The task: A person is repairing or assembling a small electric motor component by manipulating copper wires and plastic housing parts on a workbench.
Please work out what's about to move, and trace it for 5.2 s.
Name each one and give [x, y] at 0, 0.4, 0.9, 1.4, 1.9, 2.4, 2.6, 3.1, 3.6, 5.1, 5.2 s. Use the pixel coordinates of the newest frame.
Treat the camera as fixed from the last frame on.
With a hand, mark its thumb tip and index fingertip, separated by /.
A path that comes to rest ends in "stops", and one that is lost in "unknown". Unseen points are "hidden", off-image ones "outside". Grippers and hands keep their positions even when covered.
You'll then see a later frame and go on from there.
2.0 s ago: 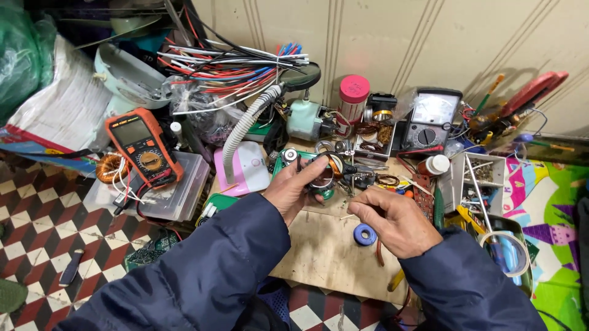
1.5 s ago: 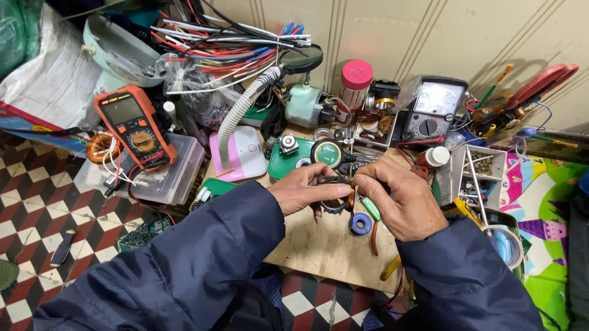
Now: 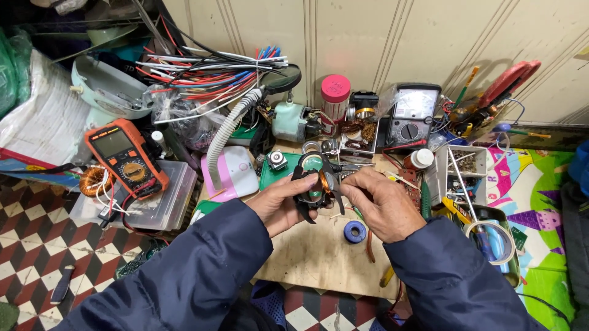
black motor stator with copper coil: [315, 188] [315, 185] [311, 175] [310, 171] [329, 189] [337, 187] [334, 187] [339, 185] [342, 183] [334, 219] [335, 221]
left hand: [318, 176]/[319, 179] [314, 166]/[319, 173] [306, 159]/[310, 165] [321, 173]/[308, 169] [334, 201]/[326, 186] [335, 195]/[341, 183] [333, 199]/[342, 185] [334, 192]/[351, 188] [332, 190]/[347, 183] [343, 222]/[340, 218] [340, 216]/[337, 216]
right hand: [344, 186]/[342, 192] [344, 188]/[340, 197] [344, 189]/[341, 198] [342, 193]/[339, 200] [356, 204]/[350, 206] [360, 206]/[351, 207] [359, 205]/[353, 203] [366, 202]/[358, 194] [364, 200]/[358, 189] [353, 185]/[351, 188] [351, 186]/[350, 190]

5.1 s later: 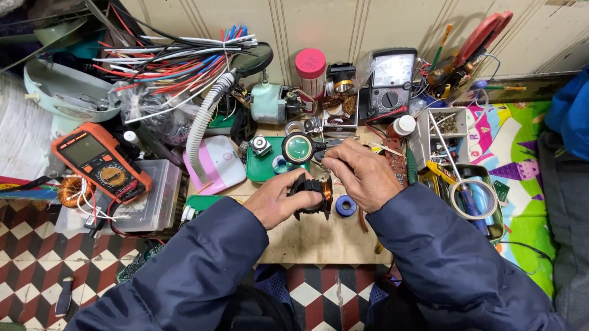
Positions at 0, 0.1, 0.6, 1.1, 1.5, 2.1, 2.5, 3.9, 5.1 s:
black motor stator with copper coil: [313, 197] [313, 198] [290, 167] [283, 159] [283, 154] [267, 149] [251, 148] [203, 155] [223, 158]
left hand: [322, 198]/[318, 195] [318, 193]/[315, 193] [285, 148]/[292, 157] [286, 141]/[287, 149] [291, 139]/[286, 146] [275, 133]/[269, 137] [255, 129]/[253, 133] [182, 134]/[207, 131] [218, 133]/[219, 142]
right hand: [326, 159]/[325, 163] [325, 161]/[325, 165] [320, 173]/[318, 181] [318, 174]/[317, 186] [324, 174]/[321, 183] [347, 198]/[359, 172] [347, 204]/[357, 183] [342, 200]/[334, 207] [335, 211]/[334, 182]

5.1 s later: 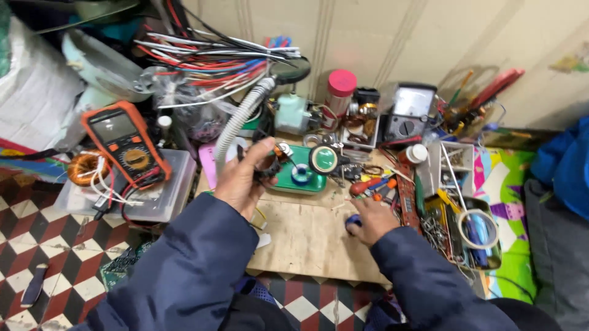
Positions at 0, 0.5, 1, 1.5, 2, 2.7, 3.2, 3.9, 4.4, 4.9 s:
black motor stator with copper coil: [270, 164] [262, 165] [277, 163] [304, 165] [294, 162] [307, 169] [323, 190] [317, 178] [305, 171] [307, 175]
left hand: [273, 139]/[265, 148] [269, 143]/[264, 153] [271, 141]/[276, 155] [302, 158]/[299, 144] [286, 156]/[290, 152] [311, 181]/[299, 153] [326, 207]/[323, 179] [311, 176]/[309, 165] [299, 164]/[299, 167] [315, 182]/[299, 164]
right hand: [350, 229]/[352, 200] [301, 163]/[289, 192] [311, 179]/[309, 173] [339, 183]/[334, 181] [335, 189]/[332, 188] [339, 184]/[332, 185] [350, 171]/[341, 167] [339, 184]/[337, 184] [337, 188]/[336, 192] [344, 183]/[343, 187]

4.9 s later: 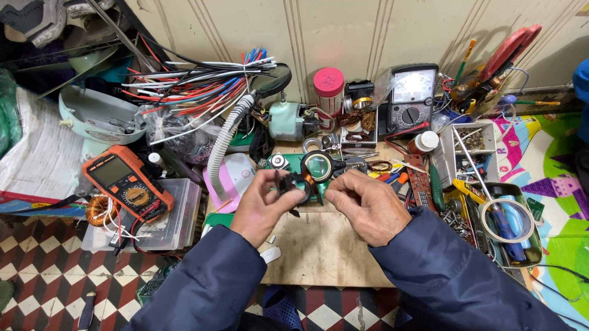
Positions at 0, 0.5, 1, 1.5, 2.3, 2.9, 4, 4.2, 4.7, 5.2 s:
black motor stator with copper coil: [295, 188] [311, 207] [319, 221] [325, 229] [293, 185] [284, 181] [317, 229] [315, 222] [311, 192] [318, 191]
left hand: [303, 195]/[287, 175] [316, 223]/[312, 193] [308, 238]/[319, 215] [310, 250]/[324, 223] [297, 206]/[281, 180] [283, 180]/[271, 173] [316, 220]/[315, 208] [309, 210]/[315, 203] [296, 177]/[305, 186] [315, 185]/[308, 181]
right hand: [331, 195]/[331, 198] [331, 194]/[330, 194] [340, 193]/[340, 189] [346, 186]/[346, 184] [339, 206]/[340, 207] [338, 198]/[340, 205] [335, 186]/[337, 191] [333, 190]/[336, 194] [344, 212]/[346, 219] [355, 209]/[355, 217]

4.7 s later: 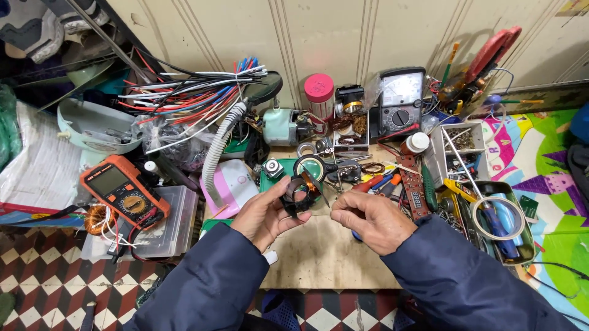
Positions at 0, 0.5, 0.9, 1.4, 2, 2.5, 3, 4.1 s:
black motor stator with copper coil: [302, 194] [310, 193] [321, 222] [323, 229] [319, 220] [310, 210] [310, 200] [307, 185]
left hand: [286, 180]/[296, 188] [306, 187]/[300, 184] [322, 214]/[316, 204] [323, 221]/[321, 212] [311, 202]/[318, 206] [299, 189]/[310, 197] [304, 177]/[309, 183] [324, 172]/[312, 178]
right hand: [335, 213]/[337, 220] [345, 210]/[346, 217] [349, 196]/[349, 203] [348, 189]/[346, 195] [343, 195]/[346, 203] [338, 205]/[341, 212] stops

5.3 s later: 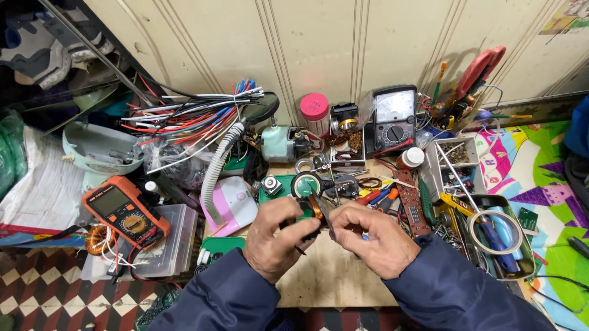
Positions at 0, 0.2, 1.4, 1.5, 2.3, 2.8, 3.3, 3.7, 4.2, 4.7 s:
black motor stator with copper coil: [309, 219] [309, 222] [308, 222] [307, 222] [288, 205] [302, 231] [306, 241] [307, 245] [306, 240] [295, 207]
left hand: [311, 227]/[315, 220] [317, 232]/[322, 228] [319, 232]/[311, 220] [315, 231]/[308, 217] [306, 216]/[290, 193] [305, 214]/[304, 211] [313, 222]/[314, 217] [314, 223]/[316, 214] [308, 216]/[316, 206] [283, 183]/[300, 189]
right hand: [338, 236]/[339, 240] [338, 237]/[341, 242] [338, 240]/[340, 245] [338, 242]/[340, 245] [335, 233]/[332, 237] [330, 214]/[326, 221] [326, 210]/[321, 210] [324, 207]/[319, 208] [329, 211]/[330, 212] [322, 215]/[307, 205]

